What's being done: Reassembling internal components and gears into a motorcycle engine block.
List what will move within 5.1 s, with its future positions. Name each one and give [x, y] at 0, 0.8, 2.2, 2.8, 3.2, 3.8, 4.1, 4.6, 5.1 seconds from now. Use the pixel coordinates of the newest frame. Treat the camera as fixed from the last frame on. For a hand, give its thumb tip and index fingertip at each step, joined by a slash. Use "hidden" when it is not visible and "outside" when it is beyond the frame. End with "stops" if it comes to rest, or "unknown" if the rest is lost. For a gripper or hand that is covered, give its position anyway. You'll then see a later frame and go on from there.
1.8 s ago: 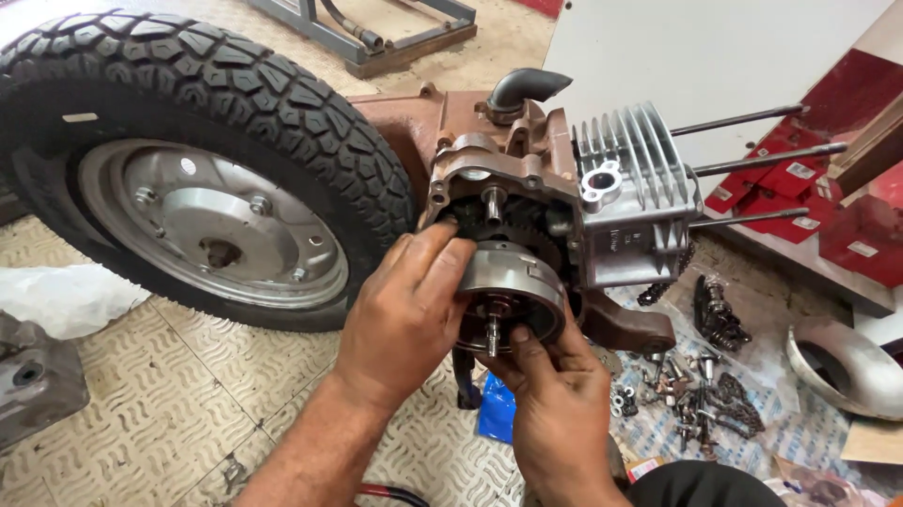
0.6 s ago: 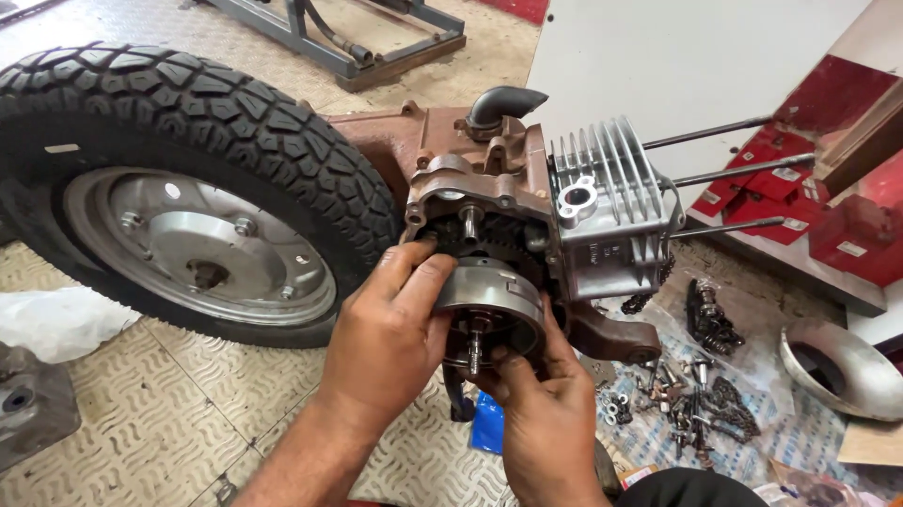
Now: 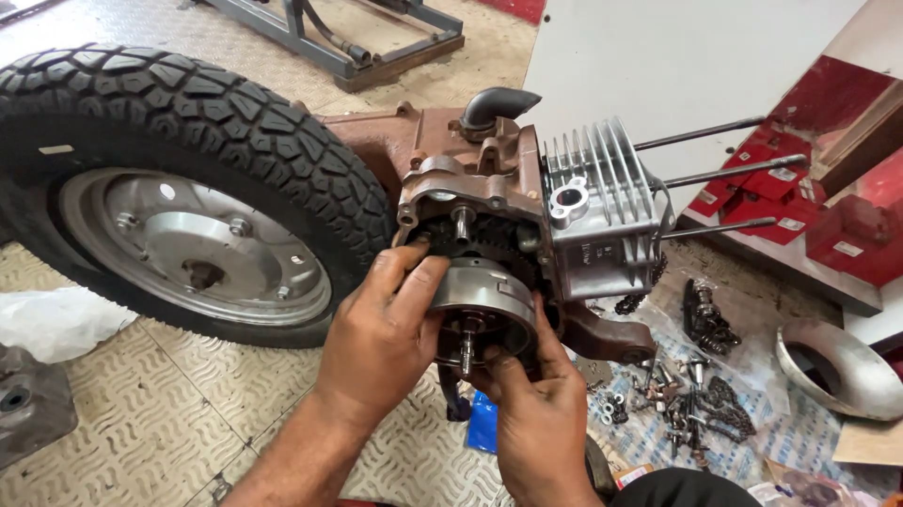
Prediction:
round metal flywheel rotor: [476, 313] [489, 315] [524, 323] [524, 327] [527, 330] [524, 332] [518, 333] stops
left hand: [431, 304]/[441, 255] [472, 315]/[482, 249] [506, 322]/[528, 252] [496, 326]/[524, 258] [512, 325]/[527, 262] [488, 333]/[522, 264] [469, 338]/[486, 263] [479, 351]/[461, 274] [473, 343]/[482, 270]
right hand: [495, 350]/[524, 296] [566, 328]/[508, 320] [576, 319]/[509, 285] [589, 320]/[504, 288] [587, 326]/[504, 296] [581, 325]/[506, 298] [607, 325]/[518, 293] [611, 338]/[505, 303] [601, 337]/[507, 299]

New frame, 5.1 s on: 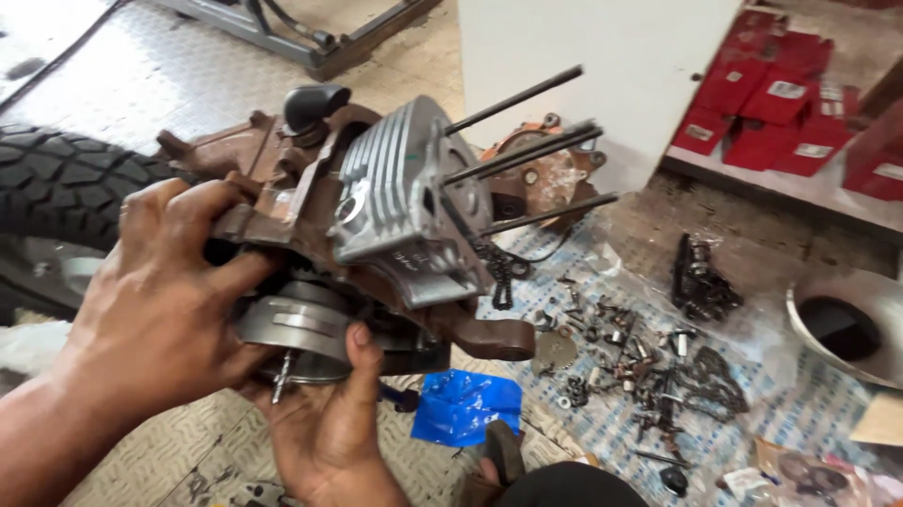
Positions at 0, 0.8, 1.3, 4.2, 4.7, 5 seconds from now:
round metal flywheel rotor: [296, 332] [287, 334] [294, 325] hidden [366, 301] [366, 301]
red-handled pliers: [265, 494] [265, 494] [265, 494] hidden outside outside
left hand: [262, 345]/[260, 268] [264, 338]/[254, 270] [270, 332]/[256, 265] outside outside outside

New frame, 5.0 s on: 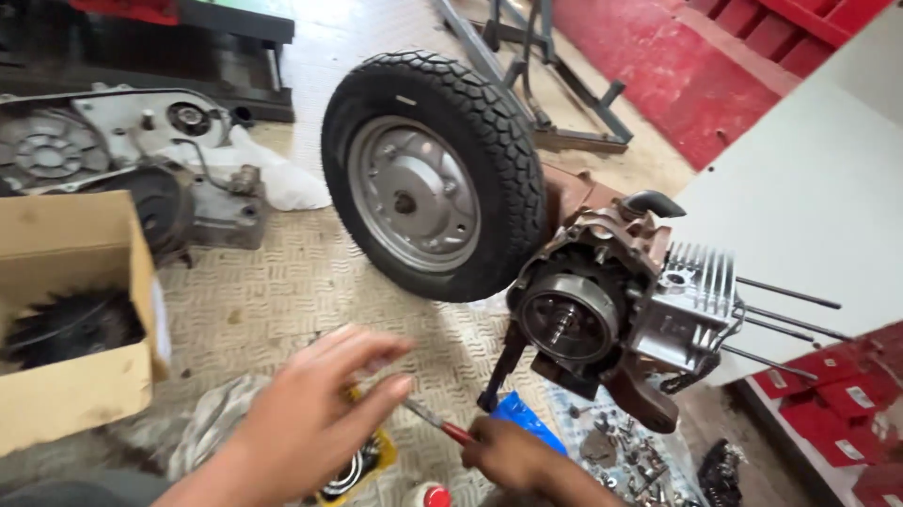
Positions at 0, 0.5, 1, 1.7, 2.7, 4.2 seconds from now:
red-handled pliers: [443, 424] [569, 427] [547, 314] [543, 295] [493, 301] [587, 460]
left hand: [401, 388]/[400, 347] [513, 303]/[588, 200] [501, 332]/[472, 244] [494, 329]/[476, 263] [496, 328]/[479, 263] [517, 307]/[496, 262]
right hand: [467, 455]/[474, 442] [579, 444]/[595, 426] [628, 381]/[568, 341] [600, 369]/[562, 329] [566, 362]/[536, 316] [624, 490]/[624, 473]

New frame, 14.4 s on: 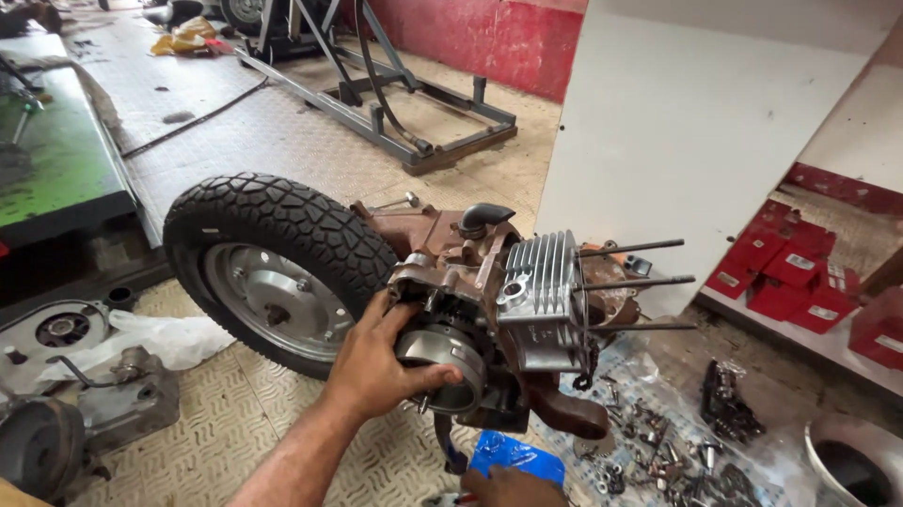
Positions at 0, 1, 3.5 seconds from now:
round metal flywheel rotor: [437, 369] [422, 386] [349, 378]
left hand: [459, 382]/[414, 303] [436, 380]/[392, 315] [361, 363]/[361, 380]
right hand: outside/[469, 490] [456, 431]/[469, 394] unknown

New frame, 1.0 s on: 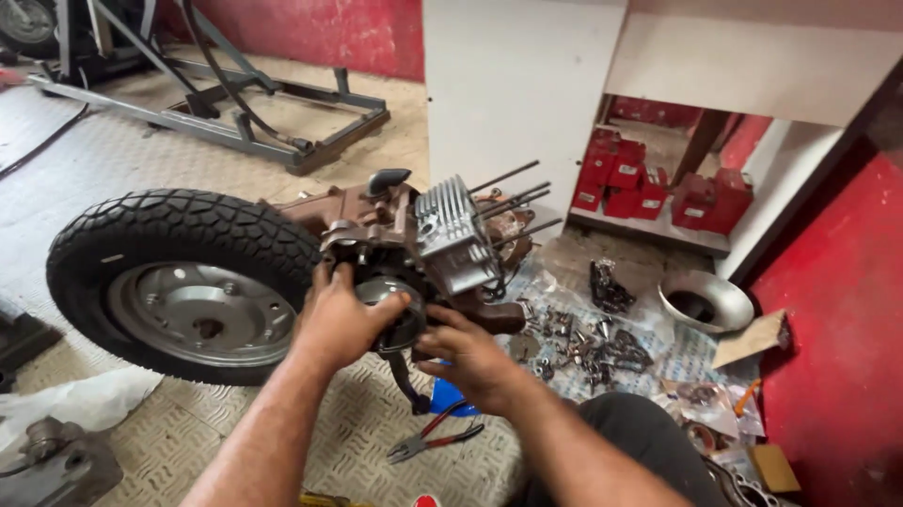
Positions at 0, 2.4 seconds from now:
round metal flywheel rotor: [391, 310] [309, 344]
left hand: [406, 294]/[348, 261] [315, 330]/[318, 345]

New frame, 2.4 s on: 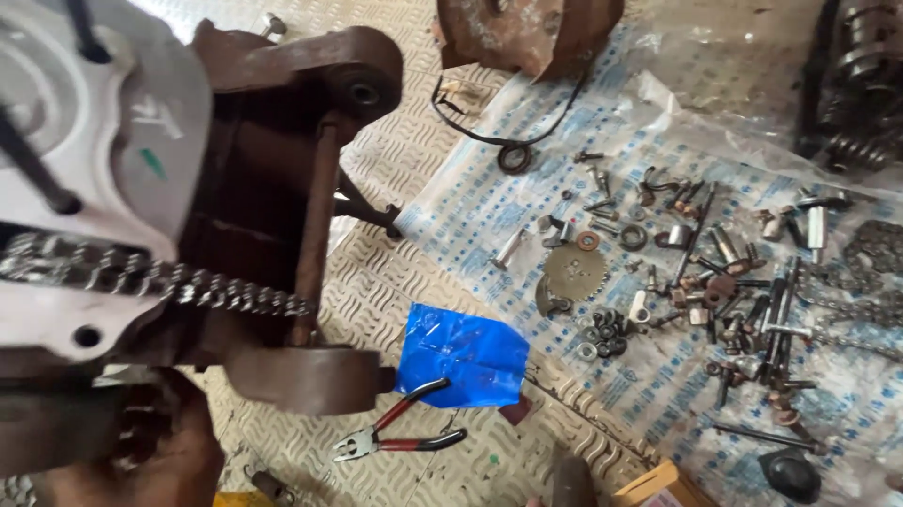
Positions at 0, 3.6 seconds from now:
round metal flywheel rotor: [56, 425] [72, 435]
left hand: [73, 392]/[114, 398] [146, 395]/[130, 390]

